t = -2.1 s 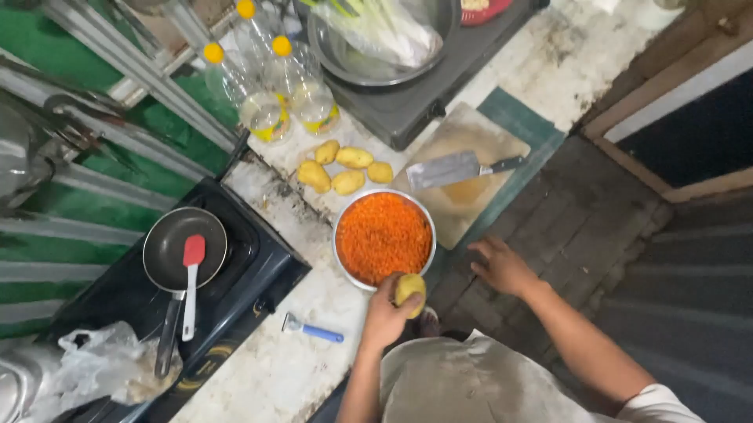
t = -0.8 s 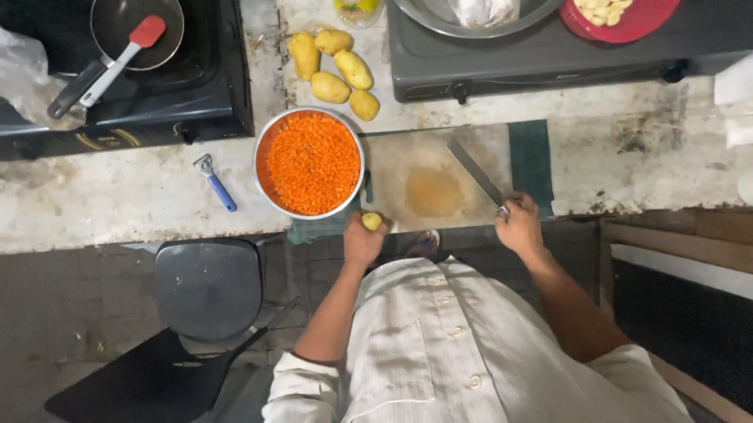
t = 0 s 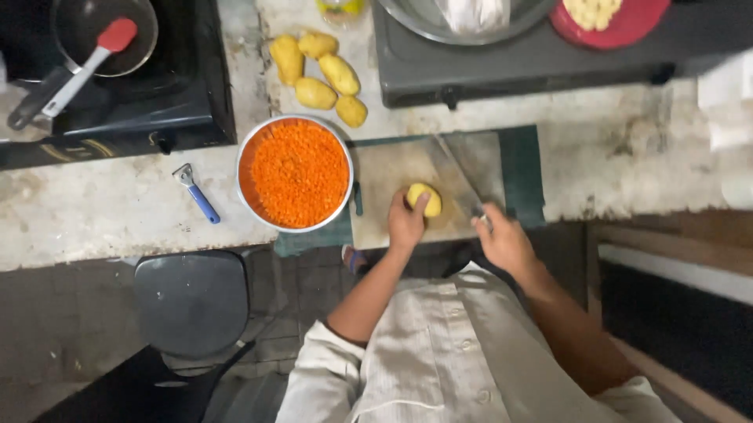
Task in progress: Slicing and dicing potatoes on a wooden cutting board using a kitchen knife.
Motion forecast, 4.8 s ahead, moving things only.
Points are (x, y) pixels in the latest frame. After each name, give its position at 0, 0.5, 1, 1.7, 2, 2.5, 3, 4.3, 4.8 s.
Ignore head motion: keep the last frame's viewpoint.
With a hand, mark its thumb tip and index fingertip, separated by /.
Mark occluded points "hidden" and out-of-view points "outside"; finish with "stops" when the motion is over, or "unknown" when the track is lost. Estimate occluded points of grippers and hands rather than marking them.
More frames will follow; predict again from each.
kitchen cleaver with black handle: (462, 180) (447, 190) (450, 200) (457, 207) (454, 205) (439, 193) (441, 191) (436, 196) (455, 203)
left hand: (424, 192)/(410, 191) (444, 214)/(408, 196) (445, 220)/(426, 200) (445, 219)/(434, 202) (445, 218)/(434, 201) (442, 219)/(432, 203) stops
right hand: (476, 222)/(481, 211) (476, 216)/(470, 205) (481, 229)/(475, 217) (493, 239)/(490, 234) (491, 239)/(492, 239) (473, 224)/(475, 225) (475, 223)/(477, 221) (467, 224)/(467, 220) (490, 233)/(493, 232)

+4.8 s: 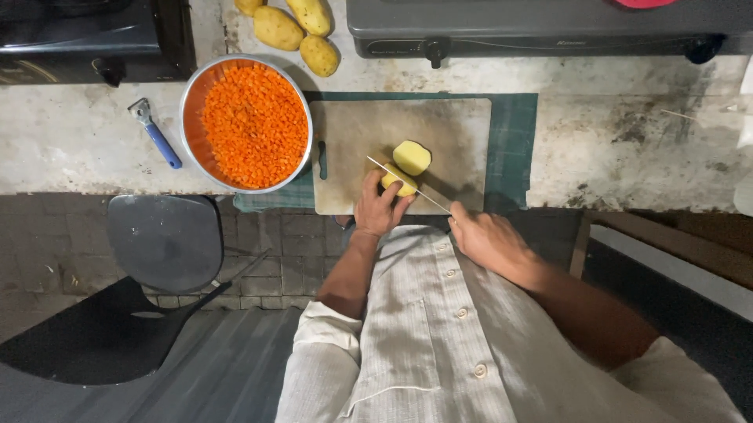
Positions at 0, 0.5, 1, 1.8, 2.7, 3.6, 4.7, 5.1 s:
right hand: (452, 224)/(457, 222) (458, 234)/(464, 237) (448, 221)/(455, 226) (452, 217)/(460, 208) (461, 236)/(464, 239) (443, 214)/(444, 204) (459, 239)/(461, 234) (456, 235)/(460, 237)

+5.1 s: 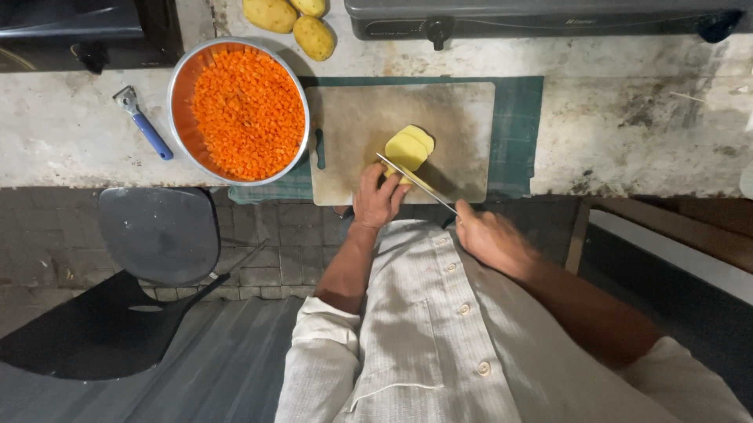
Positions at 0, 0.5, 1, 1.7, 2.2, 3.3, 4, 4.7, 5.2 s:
kitchen cleaver with black handle: (422, 188) (409, 174) (418, 172) (427, 180) (436, 187) (497, 205) (508, 185) (484, 187) (469, 191)
peeled yellow potato: (399, 175) (397, 174) (396, 174) (387, 185) stops
stack of potato slices: (409, 147) (409, 147) (409, 147) (409, 147) (409, 147) (424, 142) (428, 145) (401, 145) (404, 146)
left hand: (409, 186)/(401, 174) (410, 183)/(400, 172) (408, 185)/(398, 174) (393, 201)/(380, 183) (403, 190)/(411, 167) (428, 140)/(452, 129) (443, 146)/(445, 125) (392, 150)/(393, 121) (399, 155)/(400, 123)
right hand: (461, 224)/(464, 226) (442, 205)/(441, 193) (450, 210)/(452, 190) (450, 218)/(459, 203) (450, 220)/(456, 213) (526, 252)/(527, 245) (531, 235)/(533, 223) (509, 230)/(506, 218) (493, 235)/(491, 224)

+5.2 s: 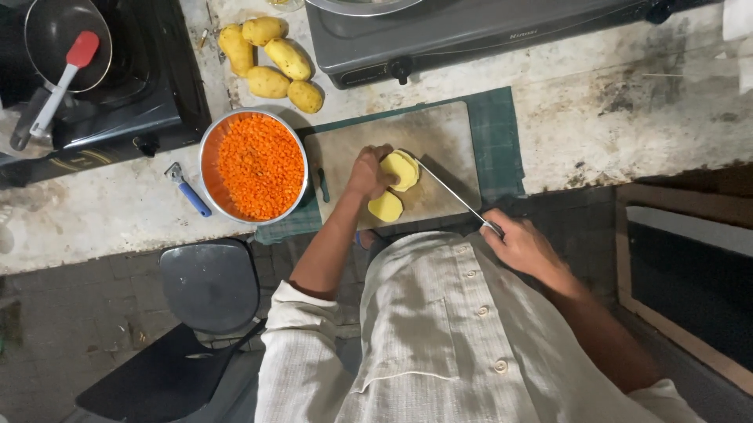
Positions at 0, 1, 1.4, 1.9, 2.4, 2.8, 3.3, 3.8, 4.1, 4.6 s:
kitchen cleaver with black handle: (458, 199) (469, 193) (467, 193) (466, 191) (465, 190) (464, 192) (442, 197) (419, 203) (422, 199) (414, 200)
peeled yellow potato: (385, 207) (385, 207) (385, 207) (385, 207) (385, 207) (385, 207) (385, 207) (384, 197) (389, 188) (392, 190)
stack of potato slices: (399, 170) (416, 159) (413, 162) (414, 163) (413, 153) (412, 152) (405, 158) stops
left hand: (395, 180)/(392, 152) (415, 157)/(417, 155) (401, 178)/(426, 141) (418, 189)/(429, 134) (412, 165)/(401, 138) (409, 163)/(401, 144) (385, 217)/(365, 188) (398, 207)/(380, 194) (401, 198)/(392, 187) (400, 199)/(394, 190)
right hand: (488, 236)/(485, 226) (501, 236)/(496, 225) (500, 232)/(496, 223) (499, 233)/(496, 225) (499, 232)/(497, 225) (497, 230)/(494, 222) (477, 233)/(475, 217) (452, 233)/(450, 221) stops

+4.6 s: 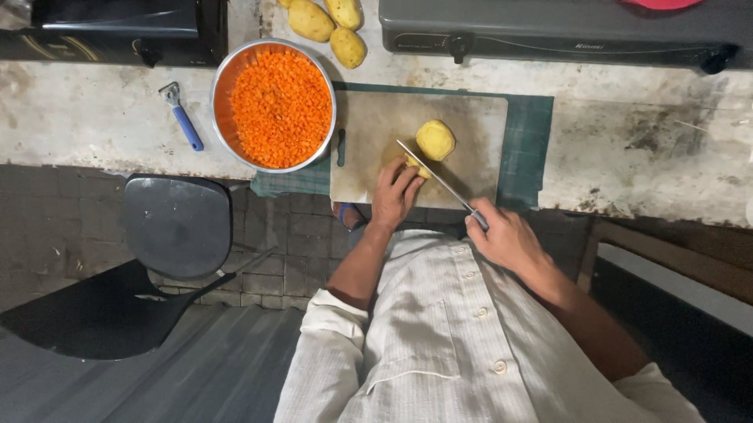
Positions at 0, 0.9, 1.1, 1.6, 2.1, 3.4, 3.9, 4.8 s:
kitchen cleaver with black handle: (441, 182) (440, 178) (435, 175) (420, 165) (434, 162) (429, 195) (469, 187) (435, 187)
single potato slice: hidden hidden hidden hidden hidden (418, 166) (396, 133) (392, 132)
left hand: (421, 179)/(419, 169) (423, 177)/(419, 166) (423, 177)/(419, 167) (423, 177)/(418, 166) (421, 175)/(418, 165) (406, 166)/(406, 163) (387, 139)/(387, 118) (417, 185)/(411, 175)
right hand: (470, 223)/(471, 207) (464, 216)/(474, 214) (462, 215)/(469, 209) (446, 200)/(452, 196) (455, 198)/(464, 191) (461, 223)/(458, 213) (496, 228)/(499, 215) (464, 223)/(467, 215)

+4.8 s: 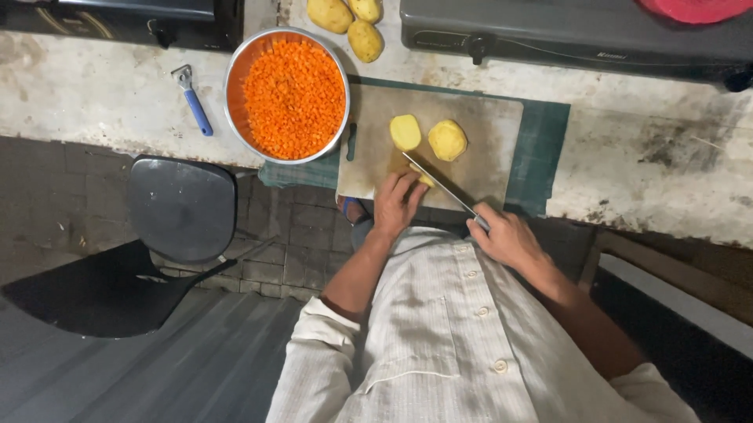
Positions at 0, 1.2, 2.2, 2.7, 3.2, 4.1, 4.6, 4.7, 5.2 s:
kitchen cleaver with black handle: (445, 188) (442, 186) (435, 183) (431, 178) (430, 176) (492, 168) (484, 168) stops
peeled yellow potato: (422, 177) (419, 176) (418, 176) (419, 177) (421, 175) (435, 169) (435, 173) stops
left hand: (427, 185)/(422, 175) (424, 184)/(418, 175) (421, 182)/(418, 177) (423, 182)/(418, 177) (429, 189)/(420, 174) (443, 179)/(425, 152) (442, 184)/(424, 161) (443, 187)/(424, 163) (443, 188)/(428, 170)
right hand: (472, 226)/(475, 218) (469, 226)/(477, 220) (461, 220)/(464, 214) (458, 216)/(461, 209) (456, 210)/(460, 204) (502, 214)/(514, 218) stops

